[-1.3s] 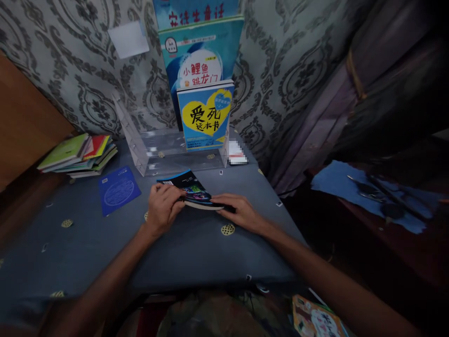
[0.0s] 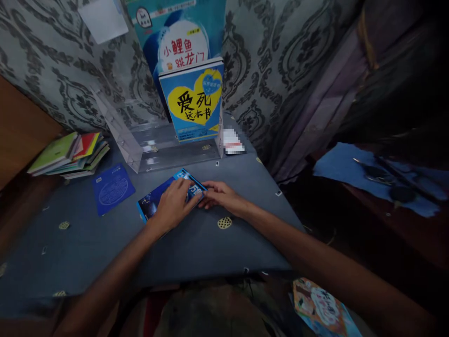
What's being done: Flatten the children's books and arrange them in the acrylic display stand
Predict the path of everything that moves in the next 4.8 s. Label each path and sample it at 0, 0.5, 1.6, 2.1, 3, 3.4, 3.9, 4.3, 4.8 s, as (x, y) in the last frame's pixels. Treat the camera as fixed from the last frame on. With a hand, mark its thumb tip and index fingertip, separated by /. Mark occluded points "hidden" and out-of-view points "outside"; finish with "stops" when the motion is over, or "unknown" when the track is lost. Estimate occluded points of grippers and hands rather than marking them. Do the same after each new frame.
blue children's book with Earth cover: (170, 198) (174, 200) (180, 192) (180, 192) (180, 192) (177, 194) (178, 172) stops
left hand: (198, 192)/(195, 186) (201, 199)/(197, 199) (168, 195)/(164, 189) (193, 220)/(194, 208) (170, 191)/(167, 180) (164, 190)/(162, 183) (157, 173)/(158, 163) (161, 180)/(163, 171) (163, 178)/(164, 173)
right hand: (198, 193)/(196, 189) (213, 182)/(206, 182) (197, 180)/(189, 178) (196, 190)/(189, 182) (196, 221)/(186, 187) (194, 212)/(186, 179) (204, 171)/(199, 155) (206, 174)/(195, 164) (208, 174)/(197, 157)

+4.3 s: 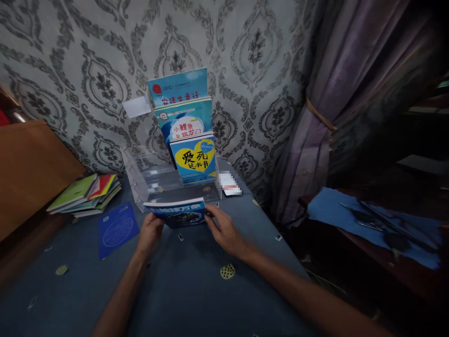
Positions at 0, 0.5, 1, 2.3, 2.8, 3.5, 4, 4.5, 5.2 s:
blue children's book with Earth cover: (179, 214) (182, 215) (184, 194) (198, 173) (198, 180) stops
left hand: (165, 221)/(167, 212) (167, 219)/(168, 214) (169, 199)/(169, 196) (183, 183)/(187, 172) (181, 184)/(180, 177) stops
right hand: (205, 217)/(196, 207) (207, 217)/(197, 202) (209, 198)/(201, 184) (215, 174)/(209, 168) (214, 179)/(212, 173) (217, 176)/(215, 169) (216, 185)/(216, 173) (216, 183)/(216, 173) (217, 179)/(217, 169)

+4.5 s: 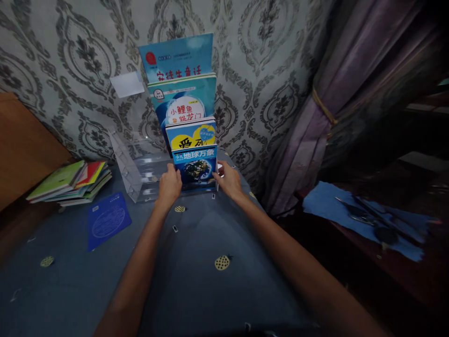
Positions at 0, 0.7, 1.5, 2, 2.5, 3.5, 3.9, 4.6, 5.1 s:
blue children's book with Earth cover: (196, 167) (196, 169) (196, 172) (197, 175) stops
thin royal-blue booklet with white text: (109, 220) (109, 220) (109, 220) (109, 220) (109, 220) (127, 233) (138, 231) (185, 222) (188, 221)
left hand: (177, 171)/(177, 170) (177, 170)/(175, 170) (176, 167)/(171, 165) (178, 170)/(172, 166) (179, 179)/(170, 167) (134, 246)/(132, 244) (128, 225)/(119, 221) (174, 238)/(172, 233) (177, 231)/(173, 215)
right hand: (214, 174)/(214, 163) (214, 169)/(215, 159) (212, 165)/(214, 155) (213, 164)/(216, 148) (209, 172)/(207, 159) (175, 225)/(167, 218) (184, 244)/(177, 240) (186, 250)/(177, 239) (197, 245)/(194, 226)

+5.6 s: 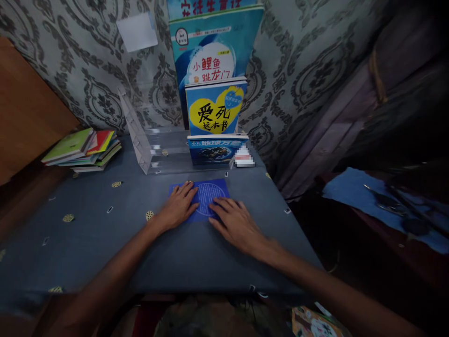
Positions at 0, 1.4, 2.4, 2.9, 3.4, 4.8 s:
left hand: (197, 203)/(198, 190) (196, 202)/(185, 188) (220, 207)/(229, 200) (221, 219)/(234, 217) (210, 229)/(225, 217) (180, 230)/(179, 214)
right hand: (210, 217)/(206, 206) (216, 189)/(206, 183) (221, 177)/(212, 173) (221, 178)/(212, 173) (216, 190)/(210, 179) (201, 197)/(201, 183)

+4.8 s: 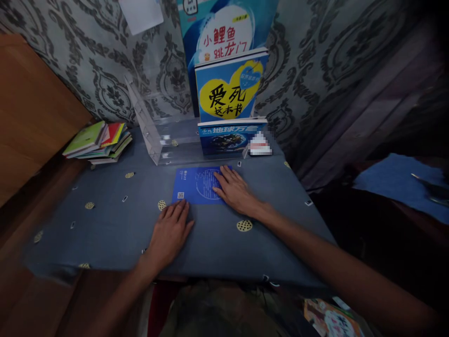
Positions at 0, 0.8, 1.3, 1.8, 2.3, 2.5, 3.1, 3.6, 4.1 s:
thin royal-blue booklet with white text: (203, 185) (203, 185) (205, 186) (204, 173) (205, 184) stops
left hand: (191, 219)/(190, 204) (183, 181)/(182, 173) (187, 179)/(180, 170) (178, 161)/(177, 163) (177, 205)/(182, 204) (181, 210)/(186, 201) (178, 186)/(180, 178) stops
right hand: (213, 188)/(213, 173) (212, 188)/(213, 174) (216, 186)/(213, 173) (232, 168)/(229, 159) (236, 186)/(221, 188) (234, 186)/(219, 188) (213, 189)/(208, 188) (181, 189)/(177, 175) (225, 171)/(216, 163)

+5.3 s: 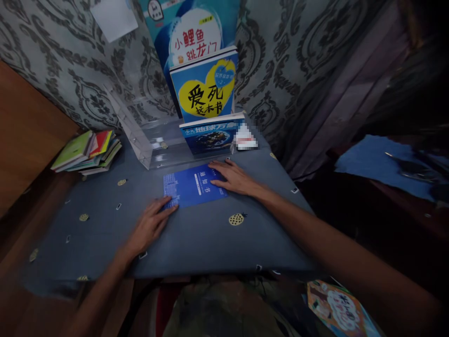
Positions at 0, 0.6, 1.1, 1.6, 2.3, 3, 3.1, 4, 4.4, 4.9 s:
thin royal-blue booklet with white text: (195, 186) (194, 190) (195, 197) (201, 179) (203, 119) (206, 112) (207, 116) (208, 129) stops
left hand: (167, 216)/(178, 207) (194, 183)/(185, 172) (189, 179)/(186, 175) (185, 163)/(183, 163) (181, 128)/(179, 129) (183, 121)/(183, 123) (184, 124)/(184, 125) (188, 137)/(186, 139) stops
right hand: (210, 181)/(206, 166) (211, 183)/(205, 167) (215, 173)/(212, 156) (218, 163)/(214, 162) (221, 119)/(220, 122) unknown

